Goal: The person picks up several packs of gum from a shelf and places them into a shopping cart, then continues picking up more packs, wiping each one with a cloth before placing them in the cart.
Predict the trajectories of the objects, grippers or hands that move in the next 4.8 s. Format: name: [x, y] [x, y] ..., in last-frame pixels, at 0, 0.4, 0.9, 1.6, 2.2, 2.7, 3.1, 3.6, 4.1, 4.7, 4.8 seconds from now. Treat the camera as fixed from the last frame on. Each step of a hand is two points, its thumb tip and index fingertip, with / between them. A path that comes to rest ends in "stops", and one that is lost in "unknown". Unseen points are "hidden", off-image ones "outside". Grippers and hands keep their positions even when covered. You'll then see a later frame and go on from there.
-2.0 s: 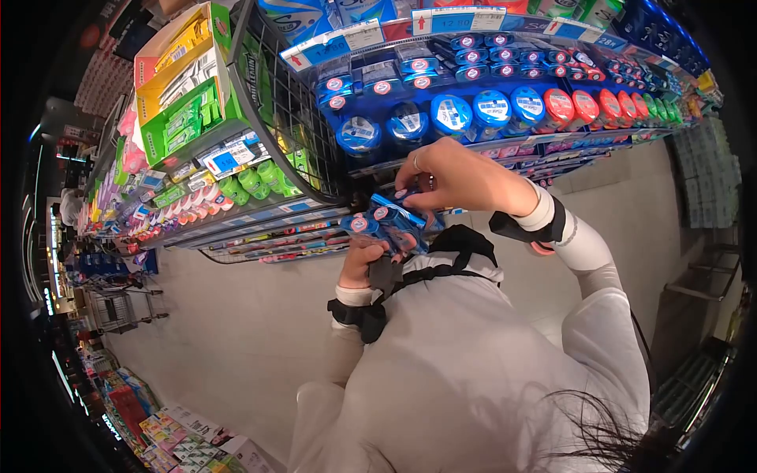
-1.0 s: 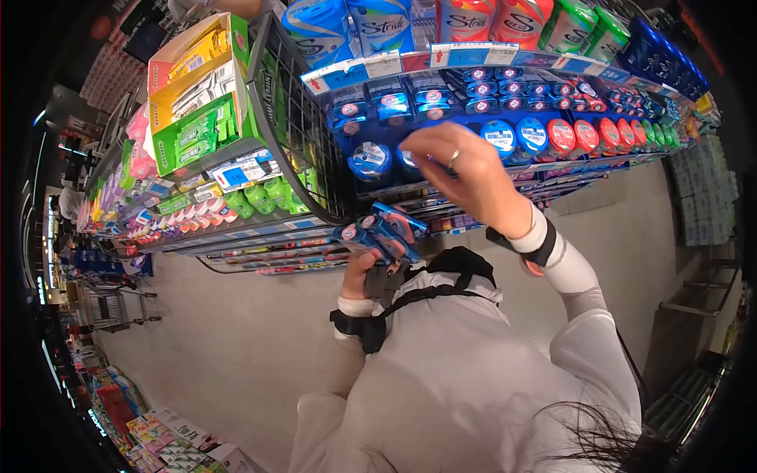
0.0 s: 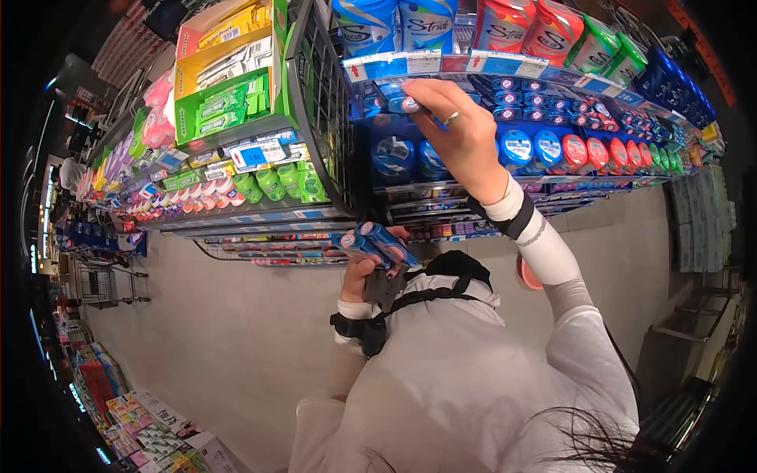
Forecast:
dark grey cloth: [382, 287] [383, 287] [394, 285] [386, 280] [374, 281] [379, 276] [392, 260] [386, 258] [386, 258] [401, 252] [403, 242]
bunch of blue gum packs: [378, 245] [372, 245] [384, 246] [377, 239] [363, 241] [370, 233] [389, 200] [369, 214] [371, 212] [386, 206] [387, 192]
small blue gum pack: [400, 99] [402, 109] [382, 102] [451, 135] [397, 98] [381, 93] stops
small blue gum pack: hidden hidden hidden hidden hidden hidden hidden [440, 107] [421, 89] stops
left hand: [366, 265]/[391, 230] [366, 261]/[389, 232] [373, 258]/[384, 228] [369, 253]/[393, 238] [355, 255]/[383, 236] [360, 251]/[381, 228] [391, 218]/[392, 206] [373, 219]/[381, 197] [375, 217]/[381, 196] [393, 209]/[398, 190] [398, 193]/[399, 175]
right hand: [417, 109]/[412, 87] [430, 137]/[431, 114] [409, 121]/[404, 100] [458, 142]/[476, 113] [408, 117]/[412, 88] [407, 118]/[404, 96] [412, 198]/[415, 174] [463, 113]/[458, 97] [434, 114]/[427, 84] [421, 113]/[428, 82] [425, 116]/[429, 82]

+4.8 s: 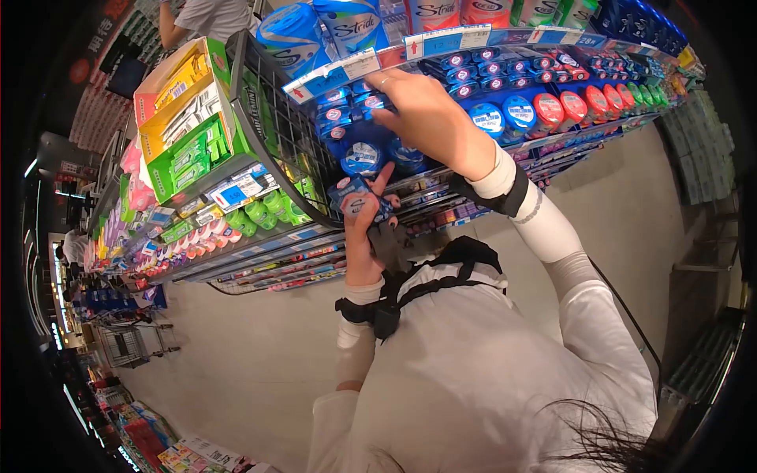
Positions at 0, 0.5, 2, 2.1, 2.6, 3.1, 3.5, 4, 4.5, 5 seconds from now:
dark grey cloth: [388, 245] [405, 237] [410, 248] [402, 251] [390, 216] [407, 196] [381, 195] [373, 196] [377, 190] [378, 189]
bunch of blue gum packs: [361, 200] [372, 184] [417, 183] [421, 190] [423, 82] [426, 76] [354, 98] [347, 98] [342, 99] [334, 101]
left hand: [371, 199]/[371, 180] [396, 187]/[387, 172] [425, 188]/[425, 181] [427, 195]/[429, 189] [383, 138]/[363, 103] [406, 116]/[369, 81] [359, 131]/[315, 103] [348, 129]/[310, 104] [349, 123]/[313, 100] [348, 122]/[312, 101]
right hand: [378, 116]/[373, 82] [400, 164]/[388, 133] [448, 190]/[423, 171] [454, 190]/[428, 173] [450, 110]/[449, 88] [444, 100]/[442, 78] [378, 130]/[367, 101] [383, 125]/[366, 102] [371, 129]/[372, 98] [375, 121]/[360, 92]

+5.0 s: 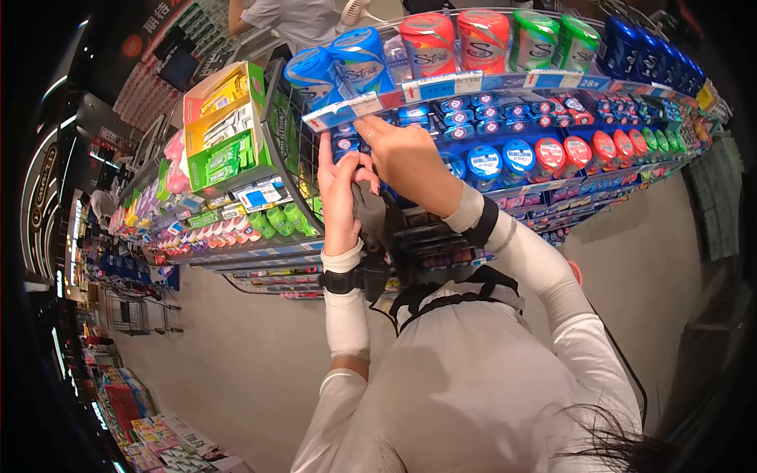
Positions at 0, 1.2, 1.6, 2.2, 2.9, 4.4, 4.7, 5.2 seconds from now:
dark grey cloth: [373, 213] [223, 351] [190, 346] [154, 358] [138, 334] [120, 361] [117, 348] [108, 320]
left hand: [352, 153]/[329, 130] [223, 358]/[224, 353] [191, 357]/[189, 356] [159, 365]/[161, 367] [128, 337]/[129, 337] [137, 391]/[138, 391] [127, 379]/[128, 379] [111, 348]/[112, 347]
right hand: [375, 153]/[365, 127] [221, 343]/[219, 344] [188, 336]/[190, 336] [148, 346]/[150, 347] [145, 330]/[148, 333] [118, 355]/[119, 359] [115, 344]/[116, 345] [106, 318]/[107, 317]

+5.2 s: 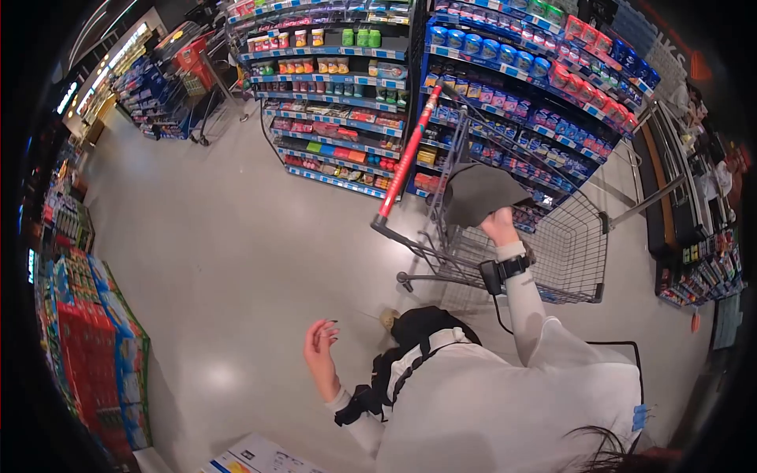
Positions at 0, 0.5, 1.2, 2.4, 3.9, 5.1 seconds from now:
dark grey cloth: [483, 193] [436, 167] [438, 216] [466, 164] [458, 106] [459, 116]
shopping cart with red handle: [503, 213] [503, 213] [508, 241] [521, 207] [510, 152] [510, 152]
left hand: [321, 331]/[322, 322] [251, 246]/[255, 244] [408, 118]/[415, 113] [431, 93]/[434, 86] [437, 87]/[438, 78] [429, 79]/[434, 73]
right hand: [501, 183]/[480, 175] [442, 162]/[437, 160] [415, 213]/[424, 215] [458, 162]/[464, 158] [447, 102]/[448, 102] [455, 117]/[457, 115]

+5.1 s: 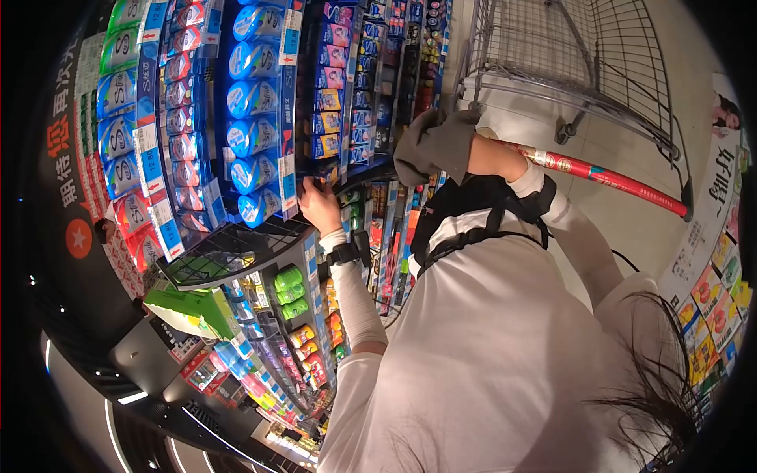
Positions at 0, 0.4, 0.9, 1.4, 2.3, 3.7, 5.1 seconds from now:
dark grey cloth: [435, 145] [434, 145] [395, 163] [383, 186] [362, 167] [314, 207] [342, 190]
blue and orange gum packs: [319, 175] [318, 172] [361, 194] [327, 215] [357, 229] [329, 221] [327, 215]
left hand: [325, 186]/[312, 182] [321, 179]/[306, 167] [364, 199]/[341, 176] [297, 227]/[296, 190] [364, 221]/[290, 210] [366, 220]/[307, 231] [307, 223]/[306, 198]
right hand: [442, 154]/[433, 149] [442, 155]/[431, 150] [396, 178]/[379, 165] [372, 208]/[369, 199] [352, 203]/[333, 183] [315, 241]/[285, 216] [333, 194]/[313, 177]

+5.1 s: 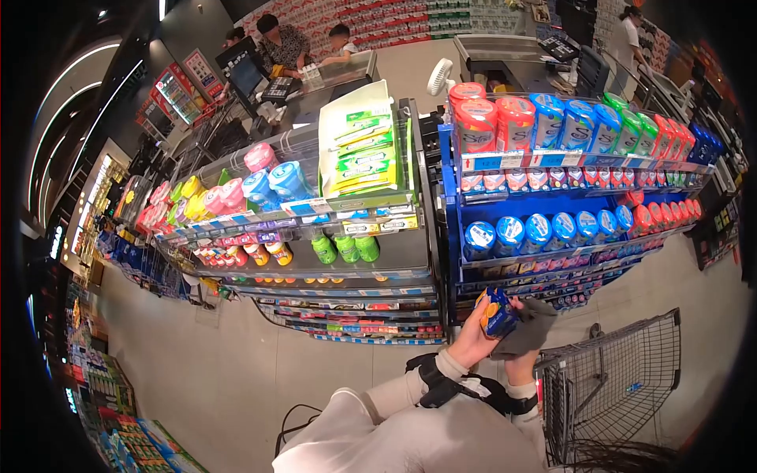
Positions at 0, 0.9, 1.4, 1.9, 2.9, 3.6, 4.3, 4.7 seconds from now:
dark grey cloth: [528, 328] [520, 345] [519, 348] [514, 350] [570, 371] [566, 376] [566, 370] [537, 350]
blue and orange gum packs: [497, 313] [464, 280] [471, 268] [476, 270] [477, 273] [483, 276] [504, 310] [531, 320]
left hand: [485, 297]/[504, 293] [472, 278]/[465, 271] [479, 265]/[475, 255] [477, 274]/[476, 256] [471, 287]/[479, 261] [492, 280]/[488, 254] [499, 317]/[498, 295] [532, 321]/[535, 315]
right hand: [526, 323]/[528, 302] [530, 346]/[526, 336] [522, 351]/[517, 342] [516, 353]/[513, 343] [575, 370]/[575, 357] [577, 378]/[575, 368] [556, 377]/[578, 358] [534, 349]/[550, 333]

